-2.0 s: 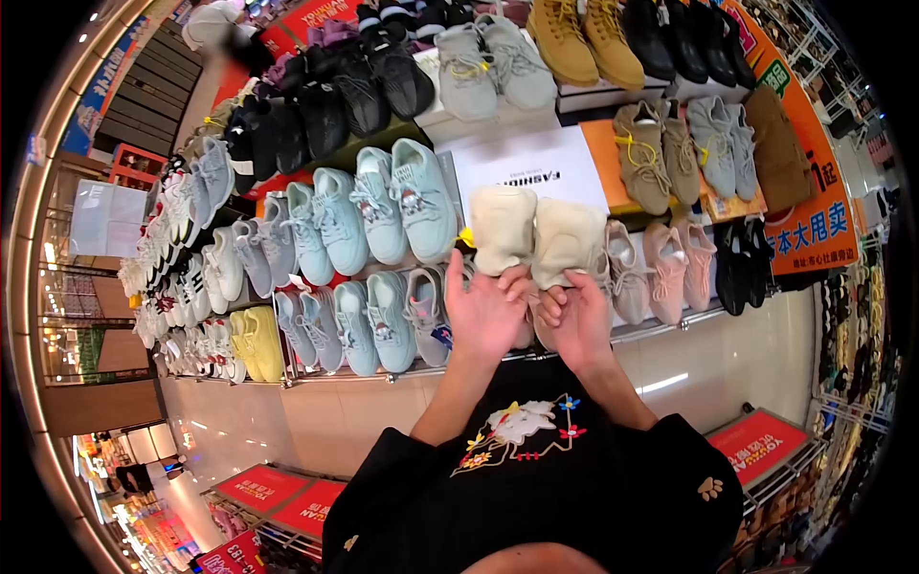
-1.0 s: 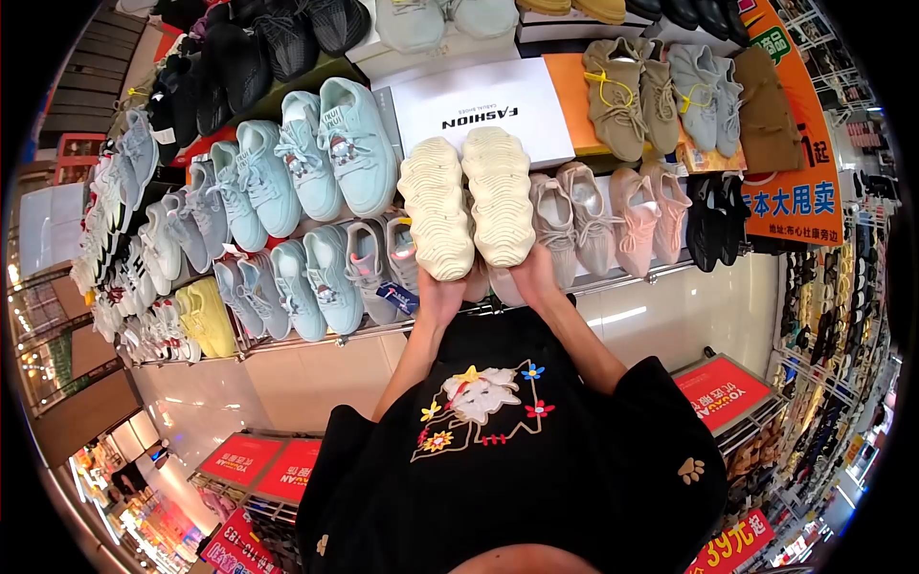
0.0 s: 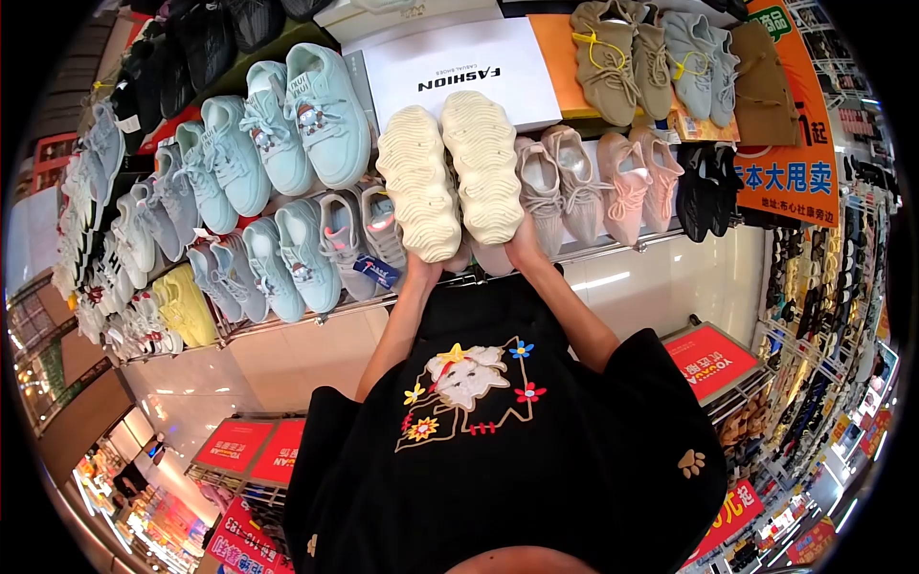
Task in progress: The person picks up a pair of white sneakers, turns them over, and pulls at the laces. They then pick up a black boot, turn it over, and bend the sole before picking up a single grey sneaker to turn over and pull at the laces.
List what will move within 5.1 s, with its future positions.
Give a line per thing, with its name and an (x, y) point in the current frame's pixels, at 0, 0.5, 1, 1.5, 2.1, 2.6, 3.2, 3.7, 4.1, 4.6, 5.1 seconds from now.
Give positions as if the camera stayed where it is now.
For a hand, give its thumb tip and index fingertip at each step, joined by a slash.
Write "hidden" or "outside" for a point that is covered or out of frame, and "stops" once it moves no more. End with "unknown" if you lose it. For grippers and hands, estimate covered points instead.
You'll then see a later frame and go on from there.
cream sneaker with yellow tag: (418, 184) (419, 184) (420, 183) (427, 187) (398, 197) (378, 202) (471, 218) (496, 208) (497, 205) (461, 188) (430, 186)
cream sneaker without tag: (482, 168) (483, 168) (492, 168) (501, 168) (507, 177) (530, 174) hidden hidden hidden hidden (520, 214)
left hand: (420, 219)/(427, 203) (419, 219)/(428, 204) (419, 220)/(427, 203) (390, 224)/(418, 200) (368, 257)/(396, 240) (353, 272)/(379, 252) (524, 334)/(504, 303) (543, 349)/(522, 316) (542, 339)/(523, 309) (475, 272)/(473, 254) (398, 230)/(426, 210)

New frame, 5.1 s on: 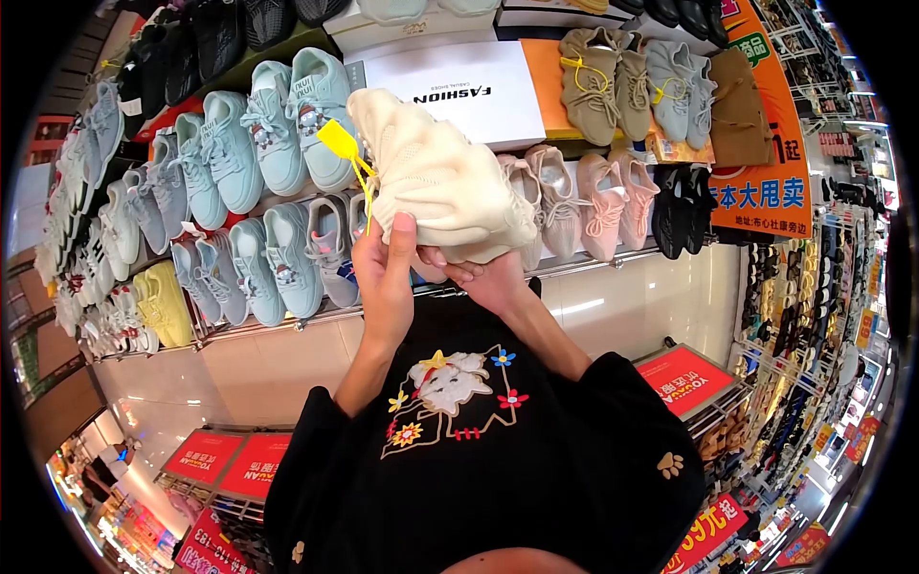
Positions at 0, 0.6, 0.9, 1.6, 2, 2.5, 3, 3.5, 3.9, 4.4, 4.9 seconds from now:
cream sneaker with yellow tag: (429, 179) (438, 180) (420, 181) (389, 185) (357, 183) (469, 148) (479, 149) (480, 147) (481, 146) (486, 145) hidden
cream sneaker without tag: (505, 218) (511, 218) (502, 214) (469, 171) (437, 147) (407, 165) (409, 166) (407, 165) (407, 164) (408, 163) (413, 157)
left hand: (398, 216)/(423, 202) (455, 253)/(453, 237) (434, 245)/(434, 230) (400, 218)/(403, 208) (374, 205)/(388, 200) (369, 204)/(387, 188) (378, 216)/(390, 201) (354, 231)/(363, 230) (384, 222)/(377, 202) (388, 203)/(376, 192) (385, 198)/(375, 187)
right hand: (491, 209)/(453, 219) (504, 215)/(474, 217) (503, 212)/(468, 214) (469, 206)/(446, 208) (390, 213)/(383, 197) (370, 237)/(378, 231) (372, 233)/(384, 230) (371, 232)/(382, 228) (375, 234)/(382, 232) (377, 236)/(378, 225) (377, 240)/(378, 225)

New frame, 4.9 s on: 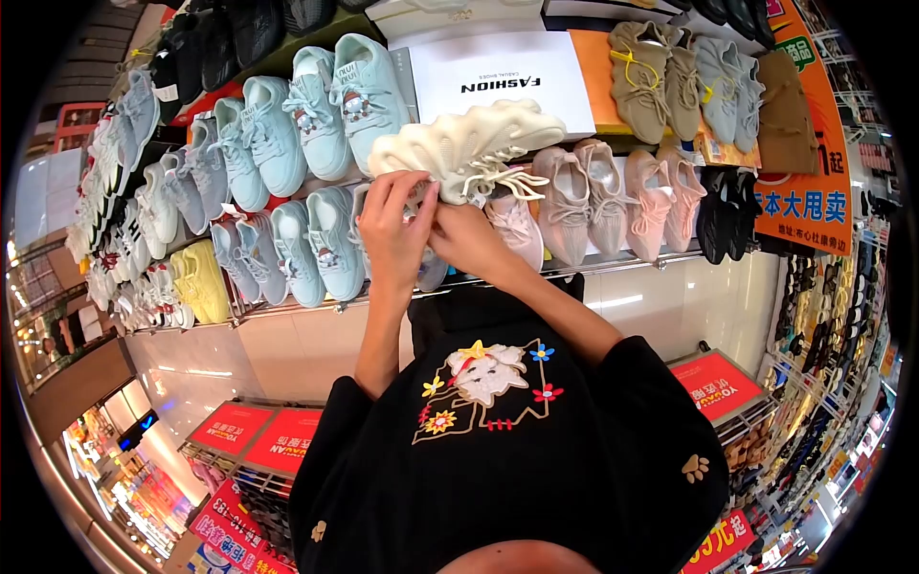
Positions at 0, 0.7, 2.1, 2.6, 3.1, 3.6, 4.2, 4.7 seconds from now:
cream sneaker with yellow tag: hidden hidden hidden (463, 99) (444, 85) stops
cream sneaker without tag: (462, 148) (464, 141) (465, 115) (405, 85) (390, 85) stops
left hand: (434, 189)/(423, 178) (439, 176)/(431, 160) (428, 155)/(427, 134) (386, 135)/(384, 120) (372, 109)/(367, 98) (367, 108)/(370, 96) (363, 109)/(365, 101) (369, 99)/(373, 86)
right hand: (423, 229)/(425, 215) (441, 218)/(434, 209) (450, 203)/(447, 199) (414, 147)/(415, 121) (399, 123)/(393, 111) (402, 120)/(397, 109) (410, 132)/(395, 106) (409, 127)/(394, 103)

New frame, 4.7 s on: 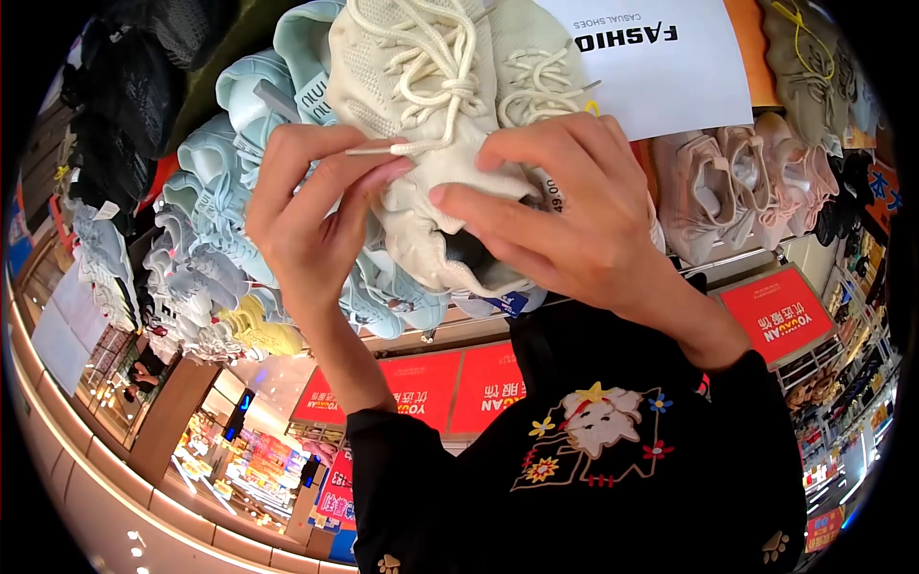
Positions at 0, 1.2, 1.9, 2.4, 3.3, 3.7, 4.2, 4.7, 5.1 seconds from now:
cream sneaker with yellow tag: (540, 89) (538, 107) (582, 160) (583, 190) (615, 127) (633, 138) (543, 55) (526, 55) (526, 55)
cream sneaker without tag: (428, 129) (429, 127) (455, 125) (451, 127) (706, 103) (719, 112) (671, 67) (648, 49) (648, 49)
left hand: (388, 164)/(385, 143) (384, 171)/(379, 158) (601, 293)/(572, 284) (548, 305)/(543, 293) (664, 48)/(683, 35) (700, 254)/(704, 213) (623, 208)/(637, 165) (647, 315)/(651, 298) (655, 356)/(662, 341)
right hand: (500, 218)/(457, 193) (556, 245)/(536, 238) (708, 273)/(710, 262) (715, 310)/(716, 299) (782, 325)/(781, 310) (741, 227)/(796, 187) (678, 206)/(746, 154) (686, 289)/(710, 262) (669, 330)/(671, 310)

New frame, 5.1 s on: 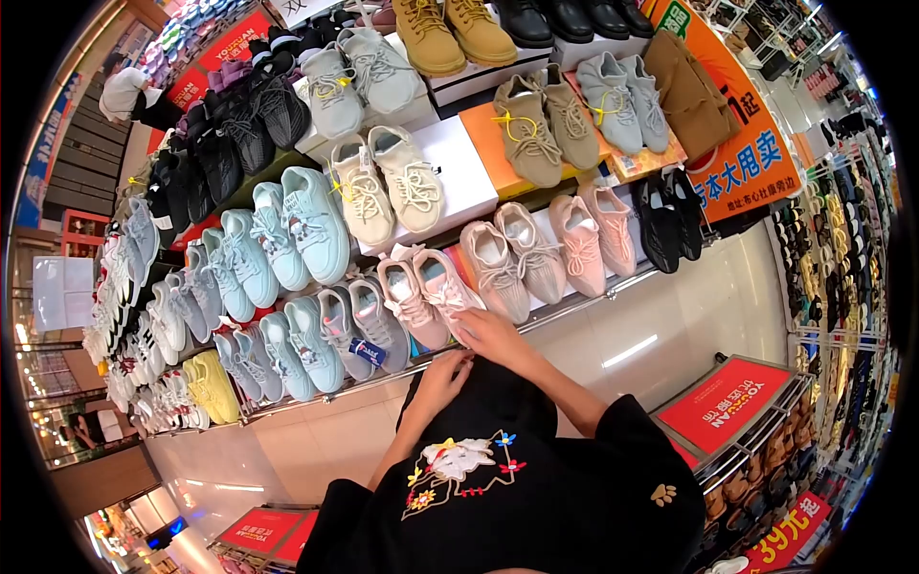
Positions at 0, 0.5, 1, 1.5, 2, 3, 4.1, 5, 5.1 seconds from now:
black leather ankle boot: (523, 19) (523, 19) (523, 19) (523, 19) (523, 19) (523, 19) (522, 13) (612, 173) (612, 180)
left hand: (470, 366)/(472, 354) (460, 413)/(462, 400) (457, 460)/(456, 449) (477, 442)/(477, 432) (614, 390)/(615, 379) (551, 293)/(551, 285) (546, 247)/(547, 240) (573, 284)/(575, 270) (572, 289)/(573, 276)
right hand: (462, 331)/(458, 316) (466, 390)/(465, 371) (469, 452)/(464, 432) (523, 437)/(518, 417) (644, 366)/(643, 349) (602, 164)/(597, 152) (525, 4)/outside (628, 168)/(588, 172) (622, 176)/(585, 178)

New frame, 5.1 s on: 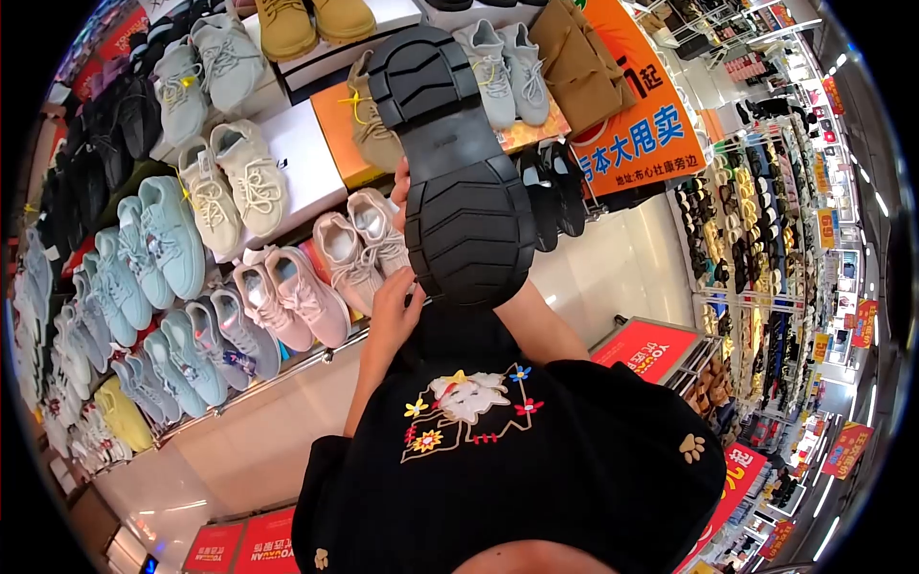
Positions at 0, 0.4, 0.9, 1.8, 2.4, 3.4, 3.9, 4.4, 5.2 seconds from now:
black leather ankle boot: (454, 166) (437, 202) (366, 260) (309, 83) (363, 38) (425, 65) (362, 91) (461, 145) (490, 237)
left hand: (420, 287)/(420, 273) (383, 272)/(390, 256) (271, 254)/(294, 243) (213, 179)/(232, 139) (315, 207)/(254, 139) (240, 270)/(277, 124) (251, 282)/(283, 136) (389, 276)/(331, 166) (349, 292)/(283, 150)
right hand: (461, 164)/(414, 170) (486, 193)/(439, 190) (387, 261)/(375, 240) (441, 110)/(412, 74) (673, 115)/(568, 23) (596, 351)/(609, 118) (508, 299)/(484, 141) (671, 196)/(600, 75) (635, 156)/(583, 89)

